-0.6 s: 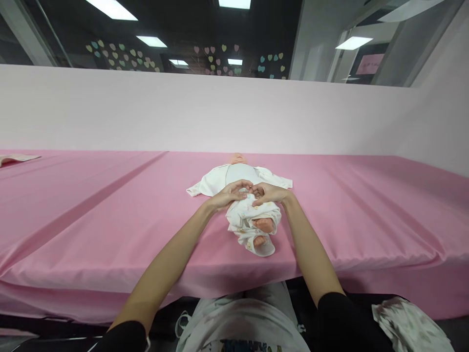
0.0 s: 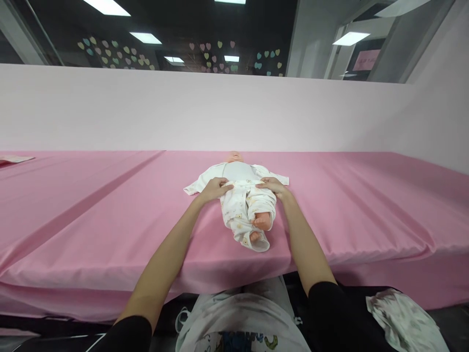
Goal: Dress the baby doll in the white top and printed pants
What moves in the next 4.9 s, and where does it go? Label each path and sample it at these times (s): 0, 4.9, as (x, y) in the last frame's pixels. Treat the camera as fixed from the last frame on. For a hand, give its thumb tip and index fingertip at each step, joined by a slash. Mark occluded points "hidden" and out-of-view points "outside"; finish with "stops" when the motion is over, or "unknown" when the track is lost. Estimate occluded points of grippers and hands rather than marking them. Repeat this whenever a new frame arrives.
printed baby pants: (248, 205) (235, 201)
right hand: (255, 188)/(260, 184) (249, 174)/(237, 182)

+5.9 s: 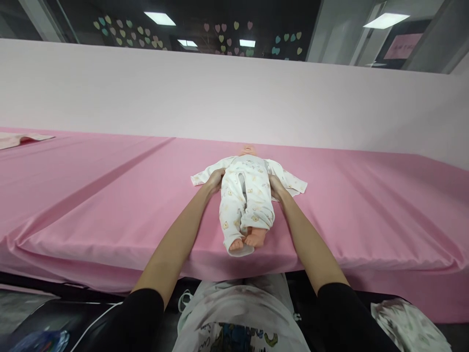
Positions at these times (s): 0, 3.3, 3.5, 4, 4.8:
left hand: (230, 173)/(228, 173) (225, 166)/(227, 164) (216, 173)/(211, 169) (243, 163)/(240, 161) (247, 177)/(251, 172)
right hand: (261, 171)/(262, 175) (269, 170)/(267, 168) (280, 176)/(280, 171) (285, 178)/(284, 177) (238, 146)/(239, 146)

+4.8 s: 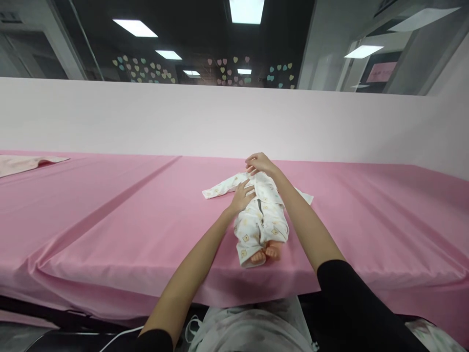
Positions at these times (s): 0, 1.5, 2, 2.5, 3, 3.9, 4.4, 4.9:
left hand: (255, 193)/(258, 189) (255, 172)/(256, 171) (256, 174)/(258, 173) (253, 175)/(256, 173) (255, 173)/(255, 174) (250, 175)/(251, 174) (250, 175)/(252, 174) (256, 180)/(257, 181)
right hand: (246, 165)/(247, 165) (265, 177)/(260, 172) (261, 174)/(259, 176) (259, 176)/(257, 174) (257, 175)/(255, 175) (255, 176)/(253, 176) (257, 175)/(256, 177) (260, 182)/(258, 180)

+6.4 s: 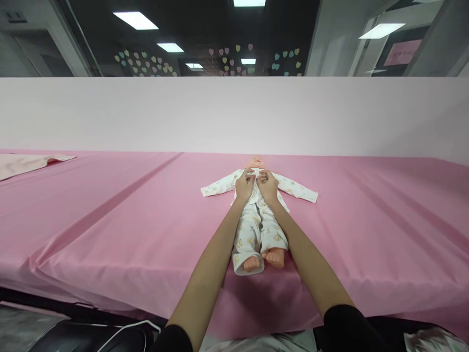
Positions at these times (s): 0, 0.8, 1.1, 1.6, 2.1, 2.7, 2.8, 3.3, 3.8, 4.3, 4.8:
left hand: (254, 176)/(255, 173) (255, 182)/(258, 180) (254, 190)/(259, 188) (259, 186)/(261, 186) (257, 186)/(258, 187) (256, 188)/(256, 186) (255, 187)/(257, 186) (255, 184)/(257, 185) (257, 187)/(257, 184) (256, 187)/(257, 183) (262, 199)/(257, 177)
right hand: (259, 178)/(259, 174) (262, 178)/(259, 179) (259, 188)/(259, 186) (263, 188)/(261, 188) (260, 188)/(258, 188) (259, 188)/(258, 188) (258, 188)/(258, 187) (260, 187)/(259, 187) (260, 189)/(258, 190) (261, 188)/(260, 190) (260, 187)/(262, 179)

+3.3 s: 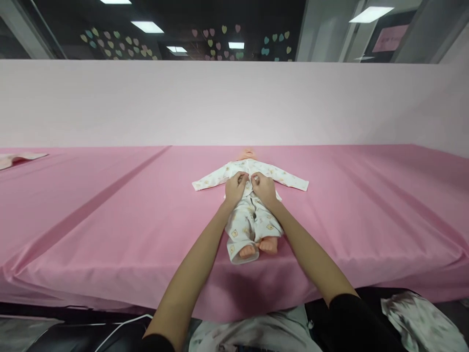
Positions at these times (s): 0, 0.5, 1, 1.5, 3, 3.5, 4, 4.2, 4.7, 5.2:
left hand: (247, 176)/(249, 176) (249, 178)/(249, 175) (249, 178)/(249, 174) (255, 190)/(249, 169) (253, 187)/(246, 177) unknown
right hand: (253, 178)/(251, 178) (252, 180)/(251, 181) (254, 179)/(252, 181) (253, 178)/(255, 170) (240, 160)/(240, 161) (253, 157)/(252, 160) unknown

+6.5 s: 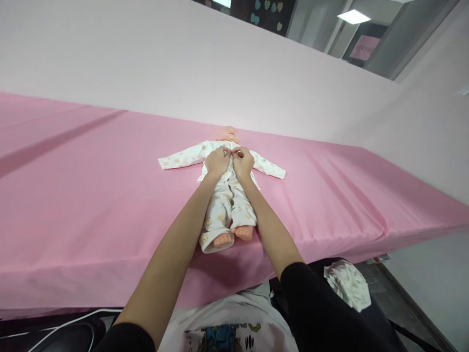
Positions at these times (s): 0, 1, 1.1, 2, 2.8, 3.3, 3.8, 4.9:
left hand: (229, 151)/(229, 152) (232, 154)/(235, 154) (230, 156)/(234, 154) (229, 165)/(230, 166) (230, 162)/(231, 164) (231, 160)/(234, 161) (230, 164)/(232, 159) (174, 149)/(169, 142)
right hand: (236, 153)/(232, 152) (238, 154)/(242, 143) (237, 155)/(242, 144) (236, 164)/(234, 165) (238, 164)/(235, 164) (238, 163)/(234, 164) (232, 160)/(231, 162) (283, 160)/(286, 155)

